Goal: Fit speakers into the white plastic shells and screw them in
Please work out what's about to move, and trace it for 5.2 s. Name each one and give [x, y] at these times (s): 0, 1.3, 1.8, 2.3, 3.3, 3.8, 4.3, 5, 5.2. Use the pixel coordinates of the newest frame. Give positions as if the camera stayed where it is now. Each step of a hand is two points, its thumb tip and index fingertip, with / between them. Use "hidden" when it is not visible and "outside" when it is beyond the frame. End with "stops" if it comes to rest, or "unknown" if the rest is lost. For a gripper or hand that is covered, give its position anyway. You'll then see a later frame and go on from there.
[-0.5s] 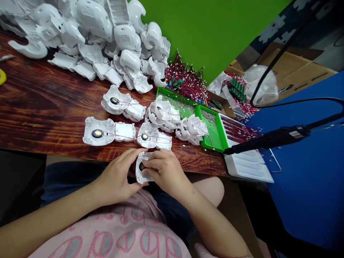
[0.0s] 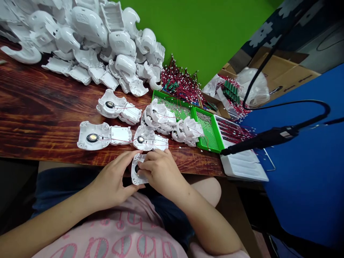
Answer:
black electric screwdriver: [262, 140] [240, 87] [219, 88] [226, 85] [250, 82] outside [260, 75] outside outside
small silver screw: hidden hidden hidden hidden hidden hidden hidden [206, 93] [193, 121]
right hand: [139, 169]/[140, 170] [231, 84]/[230, 87] [213, 85]/[213, 87] [226, 80]/[219, 85] [266, 71]/[244, 77] outside/[314, 59] [265, 66]/[251, 71] outside/[319, 74] outside

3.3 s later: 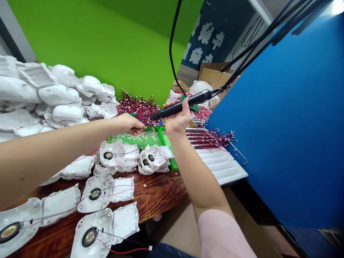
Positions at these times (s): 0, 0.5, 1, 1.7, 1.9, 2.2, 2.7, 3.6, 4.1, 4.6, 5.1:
black electric screwdriver: [183, 105] [234, 99] [181, 102] [237, 111] [253, 152] [245, 201] [240, 200] [239, 183] [237, 186] [228, 188] [207, 188]
small silver screw: hidden hidden hidden [148, 126] [142, 160] [135, 180] [136, 185] [134, 192] [133, 190] [128, 195] [120, 206]
right hand: [188, 97]/[178, 102] [234, 99]/[194, 96] [178, 98]/[175, 100] [234, 116]/[200, 109] [297, 174]/[226, 149] unknown

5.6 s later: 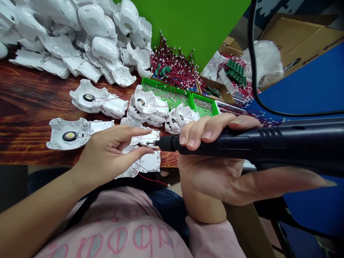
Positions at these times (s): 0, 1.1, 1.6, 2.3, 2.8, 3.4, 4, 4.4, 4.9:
white plastic shell: [137, 163] [132, 163] [131, 164] [130, 163] [131, 163] [132, 162] [136, 169] stops
black electric screwdriver: [263, 143] [164, 128] [158, 129] [150, 126] [150, 124] [162, 118] [217, 144] hidden hidden
small silver screw: hidden hidden hidden hidden hidden hidden hidden [106, 169] [123, 171]
left hand: [148, 147]/[148, 131] [136, 182]/[121, 142] [137, 180]/[122, 140] [138, 177]/[123, 141] [139, 177]/[120, 143] [139, 176]/[119, 142] [123, 182]/[100, 131] [109, 171]/[128, 140] [121, 176]/[146, 145]
right hand: [340, 155]/[241, 129] [163, 142]/[149, 133] [153, 139]/[143, 133] [138, 142]/[135, 133] [134, 141]/[131, 135] [142, 145]/[132, 133] unknown

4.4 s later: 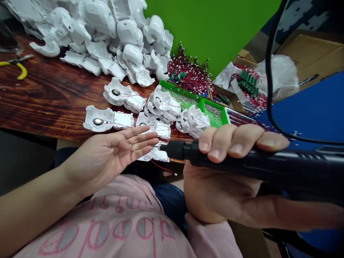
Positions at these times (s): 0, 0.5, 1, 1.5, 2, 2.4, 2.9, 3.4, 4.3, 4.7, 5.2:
white plastic shell: [152, 153] [152, 153] [152, 153] [152, 153] [152, 153] [152, 153] [152, 153] [152, 153] [152, 151] [167, 152] [164, 151]
round black speaker with wires: [138, 146] [138, 146] [138, 146] [138, 146] [138, 146] [138, 146] [138, 146] [138, 146] [141, 149] [158, 151] [158, 151]
black electric screwdriver: [271, 163] hidden [290, 165] [287, 164] [280, 160] [280, 163] [279, 161] [274, 158] [274, 149] [276, 155] [226, 145]
small silver screw: [131, 146] [145, 148] [147, 149] [148, 147] [157, 149] [151, 147] [151, 144] [151, 144] [173, 144] [178, 152] hidden
left hand: [134, 147]/[148, 128] [143, 152]/[164, 131] [147, 153]/[169, 130] [142, 155]/[162, 121] [146, 150]/[149, 137] [149, 150]/[152, 147] [150, 146]/[153, 144] [151, 147]/[151, 144] [148, 163]/[142, 135] [164, 163]/[159, 138] [164, 163]/[161, 136]

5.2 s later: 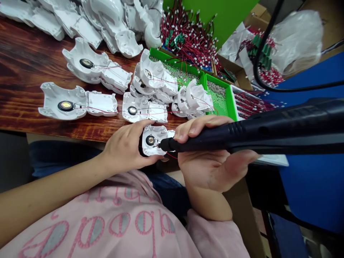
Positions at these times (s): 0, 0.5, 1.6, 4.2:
black electric screwdriver: [255, 133] [235, 131] [228, 130] outside
right hand: [271, 140]/[215, 131] [240, 140]/[201, 131] [218, 144]/[191, 130] outside

